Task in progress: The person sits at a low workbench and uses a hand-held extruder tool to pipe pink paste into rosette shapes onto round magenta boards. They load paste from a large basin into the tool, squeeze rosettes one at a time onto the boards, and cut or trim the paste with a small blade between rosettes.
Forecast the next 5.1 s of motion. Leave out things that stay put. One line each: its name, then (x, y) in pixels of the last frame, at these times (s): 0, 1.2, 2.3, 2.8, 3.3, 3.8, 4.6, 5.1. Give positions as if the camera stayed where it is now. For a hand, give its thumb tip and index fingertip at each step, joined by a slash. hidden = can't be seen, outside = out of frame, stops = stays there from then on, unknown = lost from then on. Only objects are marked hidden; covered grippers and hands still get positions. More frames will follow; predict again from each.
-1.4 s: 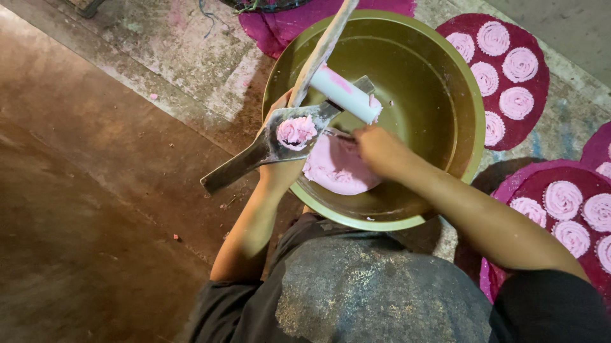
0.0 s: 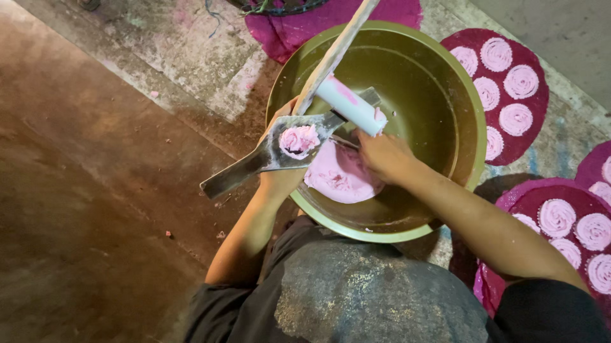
hand-held extruder press with wooden plunger: (300, 136) (326, 136) (348, 124) (347, 125) (332, 119) (312, 95) (337, 120) (319, 92)
metal table knife: (345, 142) (403, 185) (397, 141) (390, 139) (390, 119) (399, 120) (372, 133) (355, 113)
left hand: (323, 137)/(299, 99) (335, 139)/(325, 98) (354, 133)/(356, 115) (353, 136)/(358, 89) (342, 126)/(342, 76) (335, 109)/(332, 87) (347, 125)/(354, 95) (326, 96)/(314, 54)
right hand: (364, 155)/(360, 145) (434, 204)/(410, 192) (443, 169)/(437, 156) (432, 163)/(431, 158) (468, 156)/(452, 138) (463, 160)/(453, 141) (409, 160)/(404, 144) (374, 153)/(369, 114)

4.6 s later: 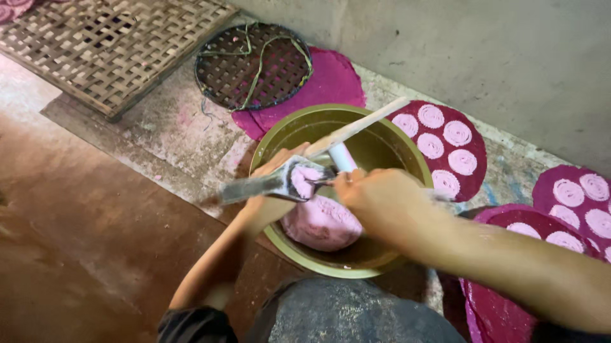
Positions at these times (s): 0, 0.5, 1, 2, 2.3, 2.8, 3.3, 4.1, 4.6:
hand-held extruder press with wooden plunger: (302, 177) (285, 159) (291, 149) (457, 306) (573, 334) outside (582, 331) (593, 322) (592, 320)
metal table knife: (327, 182) (314, 170) (318, 179) (314, 228) stops
left hand: (310, 180)/(311, 158) (291, 161)/(277, 134) (296, 158)/(276, 126) (429, 305)/(447, 278) (536, 339)/(555, 308) (604, 299)/outside (509, 233)/(525, 242) (520, 213)/(547, 228) (520, 210)/(546, 227)
right hand: (360, 199)/(354, 188) (335, 199)/(324, 169) (335, 204)/(331, 184) outside outside outside outside outside outside

